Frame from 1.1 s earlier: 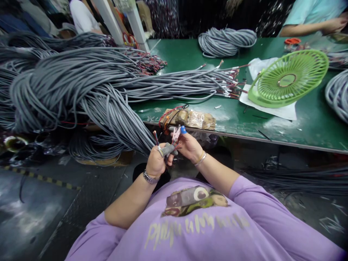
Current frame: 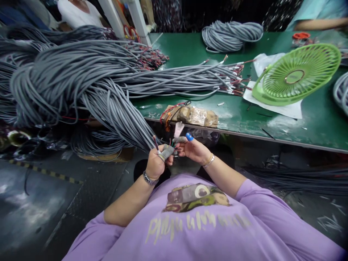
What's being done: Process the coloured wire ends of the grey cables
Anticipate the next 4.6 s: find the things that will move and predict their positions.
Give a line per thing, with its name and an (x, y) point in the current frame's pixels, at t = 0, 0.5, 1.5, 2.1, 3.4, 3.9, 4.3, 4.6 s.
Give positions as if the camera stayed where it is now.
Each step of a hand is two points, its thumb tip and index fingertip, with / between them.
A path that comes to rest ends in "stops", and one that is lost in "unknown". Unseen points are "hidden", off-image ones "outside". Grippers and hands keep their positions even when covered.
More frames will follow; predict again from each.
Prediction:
grey cable with coloured wire ends: (158, 149) (168, 156) (168, 153) (167, 155) (156, 148) (161, 141) stops
left hand: (172, 147)/(171, 157) (178, 158)/(174, 163) (181, 158)/(177, 163) (180, 159)/(176, 163) (171, 146)/(171, 153) (176, 142)/(175, 149) stops
right hand: (185, 131)/(177, 142) (173, 150)/(176, 151) (174, 150)/(175, 151) (173, 151)/(176, 150) (187, 128)/(180, 139) (184, 120)/(176, 131) (186, 119)/(177, 130) (182, 123)/(177, 132)

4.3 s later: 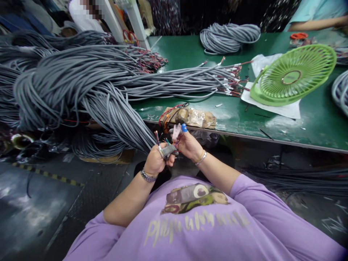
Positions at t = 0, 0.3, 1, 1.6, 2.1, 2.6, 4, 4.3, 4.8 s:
grey cable with coloured wire ends: (159, 145) (157, 145) (159, 144) (156, 146) (157, 145) (155, 150) (162, 156) (165, 154) (163, 153)
left hand: (174, 146)/(172, 154) (172, 145)/(171, 153) (174, 145)/(173, 152) (172, 144)/(172, 151) (172, 144)/(172, 150) (171, 148)/(171, 154) (175, 154)/(174, 162) (177, 158)/(173, 163) (177, 154)/(176, 163)
right hand: (184, 121)/(175, 132) (180, 125)/(175, 134) (183, 121)/(173, 131) (182, 124)/(176, 134) (181, 121)/(174, 131) (179, 126)/(173, 132) (175, 150)/(177, 150) (173, 151)/(174, 153) (174, 151)/(177, 152)

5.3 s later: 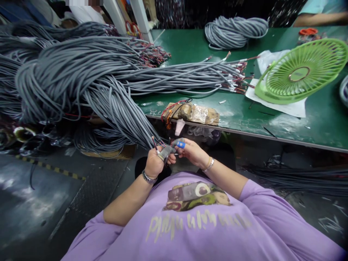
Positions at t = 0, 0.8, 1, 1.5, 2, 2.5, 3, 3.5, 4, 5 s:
right hand: (177, 143)/(176, 144) (169, 142)/(176, 144) (170, 142)/(176, 145) (173, 146)/(170, 145) (172, 145)/(177, 147) (172, 144)/(174, 145) (171, 146)/(175, 146) (171, 143)/(176, 145) stops

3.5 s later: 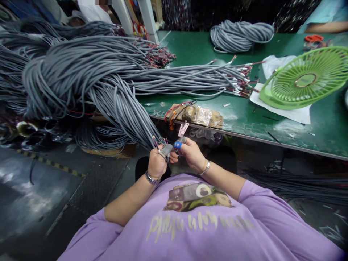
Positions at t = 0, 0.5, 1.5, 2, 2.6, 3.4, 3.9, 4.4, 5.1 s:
grey cable with coloured wire ends: (158, 148) (160, 149) (161, 151) (162, 146) (167, 143) (164, 144) (165, 146) (168, 152) (166, 149)
left hand: (172, 145)/(172, 153) (173, 147)/(173, 152) (175, 149)/(173, 155) (177, 146)/(177, 151) (182, 143)/(179, 149) (178, 141)/(177, 145) (179, 144)/(177, 148) (181, 153)/(178, 157) (179, 149)/(177, 155)
right hand: (175, 145)/(179, 147) (176, 146)/(179, 147) (177, 147)/(179, 148) (191, 122)/(181, 133) (187, 121)/(181, 130) (187, 121)/(180, 129) (191, 121)/(181, 132) (179, 146)/(181, 147) (181, 148)/(182, 148)

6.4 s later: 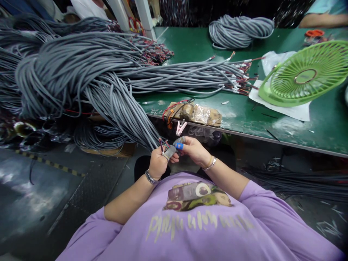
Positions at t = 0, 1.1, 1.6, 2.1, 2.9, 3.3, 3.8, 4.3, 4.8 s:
grey cable with coloured wire ends: (162, 150) (161, 143) (164, 140) (161, 140) (162, 140) (161, 145) (163, 143) (159, 145) (161, 142)
left hand: (175, 148)/(174, 154) (177, 142)/(177, 147) (180, 140)/(179, 145) (177, 139)/(177, 145) (178, 139)/(177, 145) (176, 142)/(176, 147) (178, 140)/(176, 145) (172, 141)/(172, 146) (173, 138)/(173, 141)
right hand: (175, 145)/(177, 146) (187, 119)/(178, 131) (185, 118)/(178, 128) (185, 120)/(179, 129) (187, 117)/(177, 126) (186, 120)/(179, 129) (185, 117)/(178, 126) (188, 117)/(178, 128) (185, 122)/(184, 131)

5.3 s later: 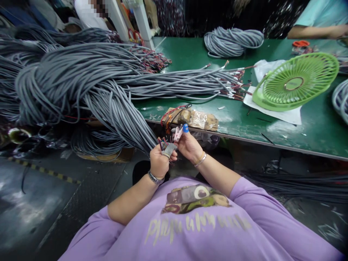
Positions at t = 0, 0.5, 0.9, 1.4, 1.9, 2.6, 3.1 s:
grey cable with coloured wire ends: (162, 149) (159, 150) (160, 148) (163, 149) (159, 151) (147, 133) (157, 109)
left hand: (173, 146)/(172, 147) (173, 145)/(173, 150) (174, 144)/(174, 148) (175, 145)/(174, 150) (172, 147)/(172, 152) (156, 125)/(165, 126) (165, 100)/(170, 108)
right hand: (184, 123)/(175, 131) (183, 127)/(178, 134) (184, 125)/(177, 135) (184, 121)/(177, 131) (190, 124)/(181, 135) (213, 150)/(211, 155) (240, 178)/(241, 181)

